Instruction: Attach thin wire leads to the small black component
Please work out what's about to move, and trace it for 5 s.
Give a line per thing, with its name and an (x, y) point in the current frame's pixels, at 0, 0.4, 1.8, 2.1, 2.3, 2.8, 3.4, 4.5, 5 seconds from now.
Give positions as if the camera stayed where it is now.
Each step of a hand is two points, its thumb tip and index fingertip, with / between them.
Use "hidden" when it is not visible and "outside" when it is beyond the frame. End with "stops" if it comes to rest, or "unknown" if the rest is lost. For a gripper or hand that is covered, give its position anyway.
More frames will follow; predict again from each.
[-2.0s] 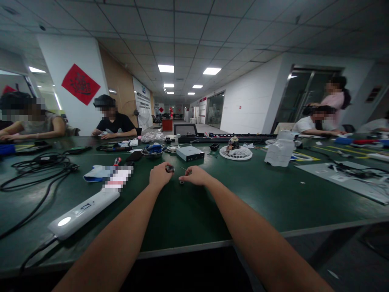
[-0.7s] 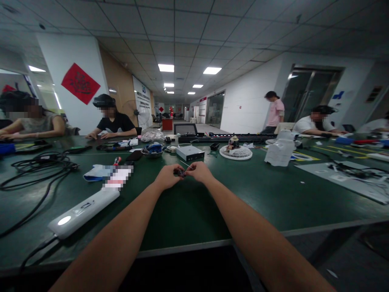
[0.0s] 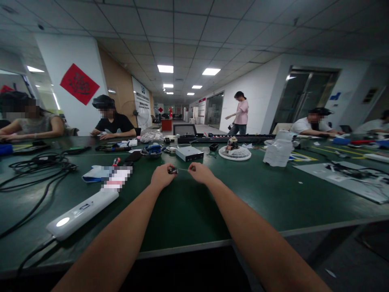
small black component: (173, 170) (175, 173) hidden hidden hidden (188, 160) (175, 175) (169, 172) (173, 173)
right hand: (188, 171)/(188, 171) (187, 174)/(187, 174) (187, 176)/(188, 176) (186, 176)/(187, 176) (186, 174)/(187, 175) (183, 176)/(186, 175) (181, 174)/(180, 172) (185, 172)/(184, 174) (183, 173)/(183, 174)

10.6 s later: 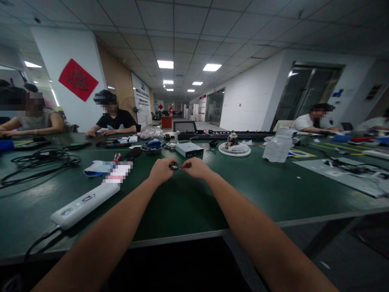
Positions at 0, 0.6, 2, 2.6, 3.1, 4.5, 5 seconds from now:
left hand: (173, 169)/(177, 165) (173, 169)/(176, 164) (180, 172)/(181, 164) (180, 172)/(182, 165) (180, 172)/(181, 165) (173, 169)/(175, 164) (171, 170)/(175, 164)

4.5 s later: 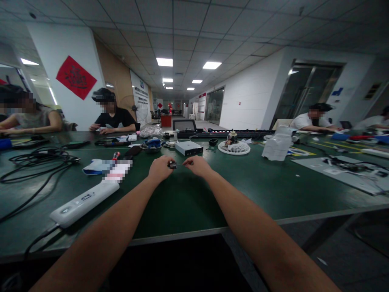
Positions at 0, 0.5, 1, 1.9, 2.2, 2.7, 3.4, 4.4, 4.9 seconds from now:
small black component: (172, 165) (171, 166) (173, 165) (163, 158) (164, 160) (170, 164) (176, 165) (172, 162) (166, 162)
thin screwdriver: (184, 165) (182, 166) (183, 166) (183, 166) (177, 169) (184, 162) (184, 160) stops
tiny dark metal part: hidden hidden (179, 172) (179, 172) (181, 170) (184, 166) (181, 163) hidden hidden
left hand: (173, 168)/(175, 163) (171, 168)/(174, 163) (171, 168)/(175, 163) (166, 160)/(163, 156) (167, 163)/(165, 157) (173, 167)/(172, 161) (179, 170)/(180, 163) (175, 166)/(175, 159) (169, 166)/(168, 160)
right hand: (186, 166)/(182, 165) (185, 168)/(181, 167) (187, 169)/(183, 167) (179, 172)/(180, 168) (177, 174)/(178, 171) (181, 161)/(182, 166) (182, 164)/(181, 162) (186, 163)/(185, 161) (188, 161)/(186, 159)

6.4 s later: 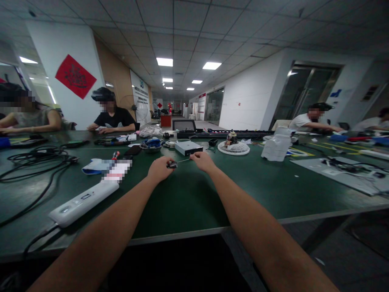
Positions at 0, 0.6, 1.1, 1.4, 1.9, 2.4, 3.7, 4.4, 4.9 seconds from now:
thin screwdriver: (188, 160) (187, 161) (192, 155) (193, 149) (189, 159) (186, 159) stops
right hand: (191, 156)/(190, 160) (190, 157)/(190, 162) (192, 156)/(191, 157) (191, 152)/(193, 159) (190, 167)/(190, 165) (190, 170)/(189, 167) (183, 166)/(189, 164) (182, 166)/(189, 165) (187, 157)/(185, 164)

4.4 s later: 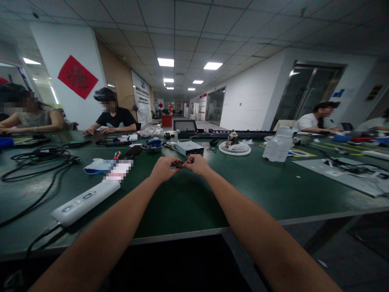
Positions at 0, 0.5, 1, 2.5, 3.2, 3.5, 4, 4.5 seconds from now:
small black component: (177, 164) (175, 163) (167, 162) (171, 163) stops
left hand: (180, 169)/(181, 163) (177, 167)/(177, 160) (170, 166)/(168, 160) (173, 166)/(173, 160) stops
right hand: (183, 166)/(190, 165) (188, 157)/(186, 165) (190, 154)/(189, 155) stops

